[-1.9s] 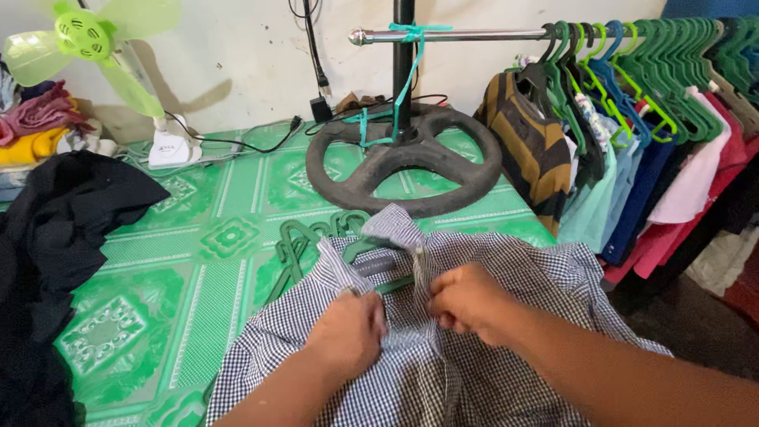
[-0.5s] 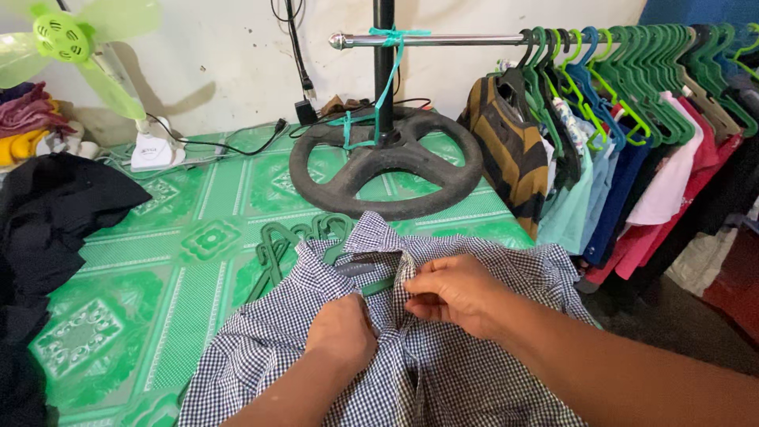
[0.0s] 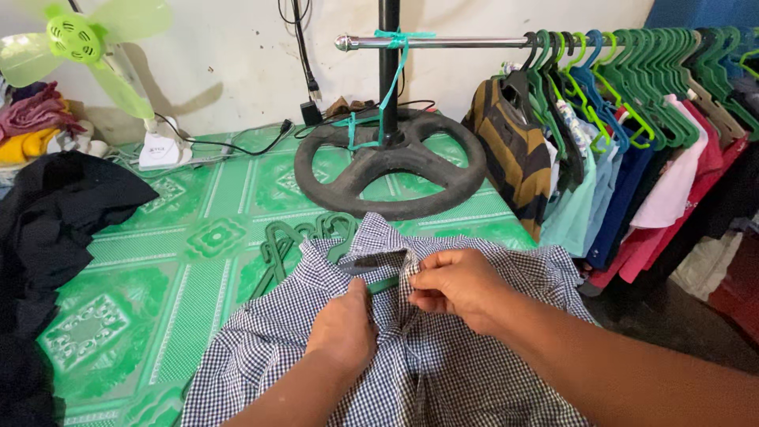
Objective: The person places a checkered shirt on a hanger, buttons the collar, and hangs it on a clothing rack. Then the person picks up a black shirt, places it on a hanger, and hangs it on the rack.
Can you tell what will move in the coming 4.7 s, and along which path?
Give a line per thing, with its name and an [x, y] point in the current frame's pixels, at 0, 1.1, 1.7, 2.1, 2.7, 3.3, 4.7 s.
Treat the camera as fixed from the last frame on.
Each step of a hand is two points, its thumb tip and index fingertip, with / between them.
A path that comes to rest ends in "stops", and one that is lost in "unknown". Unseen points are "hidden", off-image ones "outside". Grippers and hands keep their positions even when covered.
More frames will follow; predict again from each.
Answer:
left hand: [367, 324]/[361, 311] [376, 280]/[377, 298] [373, 271]/[377, 292] [376, 268]/[380, 288] [376, 272]/[380, 290] [374, 270]/[377, 285] [389, 273]/[381, 288]
right hand: [411, 277]/[416, 282] [397, 284]/[395, 285] [401, 275]/[399, 277] [404, 274]/[398, 274] [410, 267]/[405, 277] [407, 276]/[404, 279] [388, 284]/[390, 285]

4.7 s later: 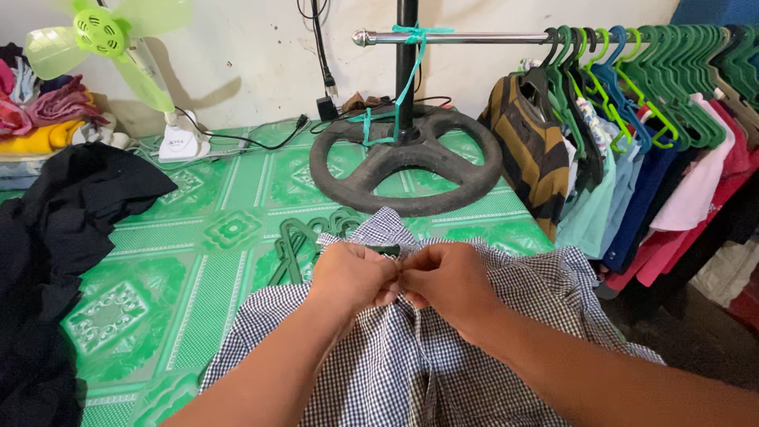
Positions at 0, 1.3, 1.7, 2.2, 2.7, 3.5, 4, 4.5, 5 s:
checkered shirt: [413, 352] [410, 334] [411, 320] [415, 312] [425, 329] [427, 329] [438, 328] [441, 328] [438, 322]
green plastic hanger: [382, 249] [358, 254] [371, 210] [442, 143] [418, 151] [425, 162] [424, 149] [421, 157] [435, 189]
left hand: [399, 264]/[391, 278] [329, 311]/[294, 285] [326, 269]/[325, 256] [334, 216]/[339, 198] [326, 218]/[305, 226] [315, 229]/[323, 206] [317, 221]/[331, 203] [309, 151]/[337, 175] [306, 169]/[315, 177]
right hand: [398, 275]/[400, 276] [427, 331]/[439, 306] [436, 235]/[452, 217] [423, 146]/[471, 140] [517, 166]/[498, 158] [515, 157]/[510, 170] [511, 153]/[494, 150] [487, 200]/[480, 168] [505, 212]/[497, 191]

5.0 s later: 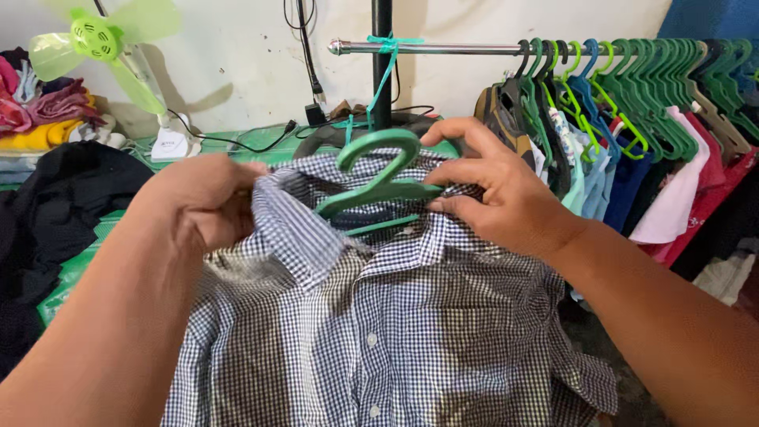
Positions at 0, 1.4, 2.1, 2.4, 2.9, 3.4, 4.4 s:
checkered shirt: [374, 314] [374, 324] [342, 322] [359, 336] [360, 383] [389, 369] outside
green plastic hanger: [377, 190] [378, 161] [303, 121] [346, 146] [365, 157] [454, 103] [339, 210]
left hand: [264, 169]/[273, 177] [267, 169]/[270, 185] [187, 204]/[197, 209] [227, 217]/[230, 223] [228, 229]/[245, 231] [165, 367]/[162, 367] [225, 278]/[208, 262]
right hand: [432, 211]/[423, 192] [436, 194]/[429, 174] [504, 217]/[505, 198] [519, 249]/[509, 194] [413, 210]/[430, 185] [503, 156]/[529, 141] [411, 263]/[440, 225]

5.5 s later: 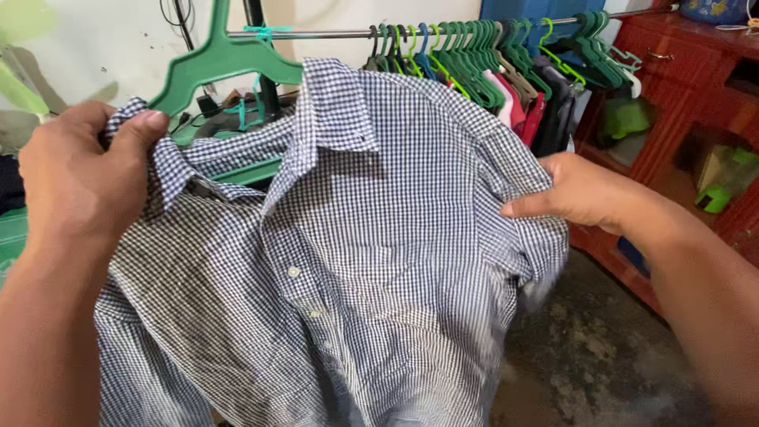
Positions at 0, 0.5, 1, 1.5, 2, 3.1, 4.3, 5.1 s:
checkered shirt: [326, 267] [315, 272] [315, 273] [323, 292] [314, 288] [310, 299] [350, 274] [375, 263]
green plastic hanger: [221, 59] [206, 83] [203, 92] [274, 103] [255, 100] [267, 121] [344, 55] [422, 47]
left hand: [157, 118]/[125, 139] [155, 144]/[122, 170] [155, 153]/[124, 181] [210, 156]/[178, 176] [185, 150]/[153, 172] [199, 168]/[163, 188] [173, 236]/[143, 240] [121, 278]/[116, 285]
right hand: [503, 212]/[508, 196] [560, 225]/[557, 214] [580, 265]/[574, 238] [474, 214]/[483, 161] [494, 201]/[482, 187] [425, 167]/[423, 130] [398, 75]/[404, 81] [470, 69]/[475, 76]

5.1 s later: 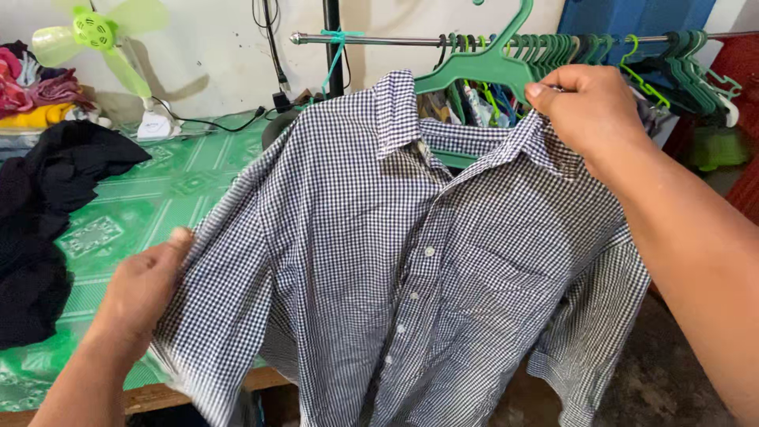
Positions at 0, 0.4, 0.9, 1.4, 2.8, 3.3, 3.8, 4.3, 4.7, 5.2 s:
checkered shirt: [415, 267] [440, 259] [437, 259] [415, 281] [443, 269] [523, 277] [568, 234] [570, 214] [639, 208] [733, 208]
green plastic hanger: [486, 65] [525, 65] [525, 67] [444, 95] [406, 77] [536, 98] [601, 73] [613, 68] [676, 75] [733, 77]
left hand: [195, 247]/[189, 254] [206, 301]/[189, 294] [139, 262]/[154, 268] [270, 161]/[265, 143] [336, 125]/[323, 136] [458, 133]/[434, 144] [526, 104]/[498, 117] [538, 94]/[516, 105] [602, 98]/[596, 89] [653, 103]/[643, 103]
right hand: [532, 89]/[537, 96] [567, 88]/[574, 92] [566, 91]/[567, 96] [489, 116]/[490, 119] [667, 194]/[645, 172] [691, 131]/[689, 105] [671, 115]/[678, 120] [676, 108]/[695, 121] [735, 111]/[734, 97] outside

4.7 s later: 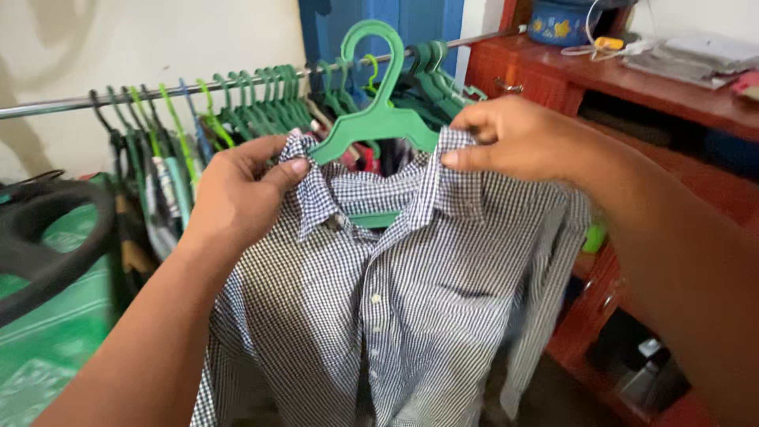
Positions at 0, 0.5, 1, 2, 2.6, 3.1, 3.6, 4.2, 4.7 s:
checkered shirt: [385, 297] [488, 255] [506, 232] [496, 181] [469, 160] [454, 158] [440, 161] [434, 173] [437, 171]
green plastic hanger: [379, 121] [453, 106] [485, 93] [470, 76] [439, 71] [411, 84] [395, 86] [384, 109] [386, 106]
left hand: [303, 162]/[301, 146] [390, 144]/[385, 142] [384, 141]/[379, 134] [378, 120]/[377, 119] [397, 136]/[398, 122] [399, 162]/[403, 148] [409, 151]/[405, 141] [405, 150]/[401, 144] [407, 150]/[400, 145]
right hand: [447, 159]/[452, 135] [500, 136]/[494, 133] [519, 122]/[523, 115] [496, 95]/[501, 91] [460, 88]/[464, 88] [432, 103]/[435, 107] [409, 108]/[409, 113] [399, 131]/[402, 133] [416, 142]/[413, 127]

